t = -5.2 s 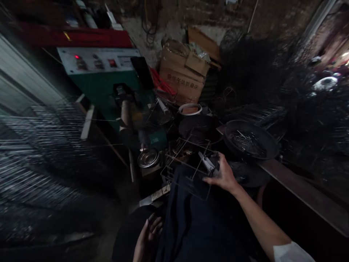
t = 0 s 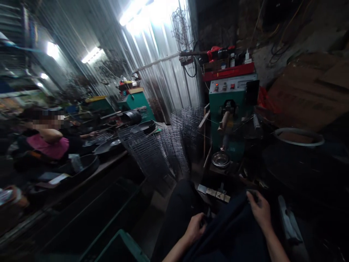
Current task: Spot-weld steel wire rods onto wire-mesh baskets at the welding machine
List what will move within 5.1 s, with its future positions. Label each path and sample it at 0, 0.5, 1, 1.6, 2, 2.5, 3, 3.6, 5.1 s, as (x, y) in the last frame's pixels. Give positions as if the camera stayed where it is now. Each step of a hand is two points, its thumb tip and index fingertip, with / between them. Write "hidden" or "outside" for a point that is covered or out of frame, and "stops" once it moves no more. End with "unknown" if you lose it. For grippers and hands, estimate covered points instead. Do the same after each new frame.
left hand: (206, 227)/(208, 223) (204, 222)/(207, 217) (207, 219)/(209, 212) (208, 214)/(211, 209) (209, 214)/(211, 209) (209, 210)/(211, 207) (201, 204)/(198, 188) (209, 210)/(209, 201) (194, 194)/(190, 183)
right hand: (247, 192)/(246, 192) (240, 188)/(240, 189) (235, 188)/(236, 188) (234, 190)/(235, 190) (233, 190)/(234, 190) (233, 189)/(234, 190) (234, 188)/(235, 189) (235, 189)/(237, 189) (238, 190)/(241, 191)

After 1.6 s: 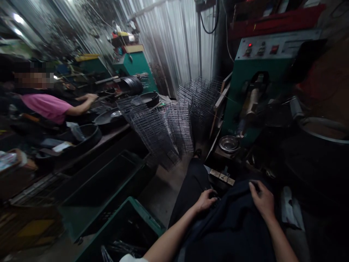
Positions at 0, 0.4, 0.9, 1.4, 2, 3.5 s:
left hand: (217, 200)/(218, 195) (218, 200)/(219, 194) (218, 196)/(218, 192) (209, 188)/(207, 173) (218, 196)/(217, 187) (202, 179)/(198, 167)

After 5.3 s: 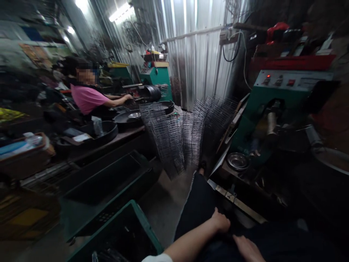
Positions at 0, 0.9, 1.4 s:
left hand: (228, 231)/(227, 226) (209, 182)/(207, 176) (196, 175)/(196, 177)

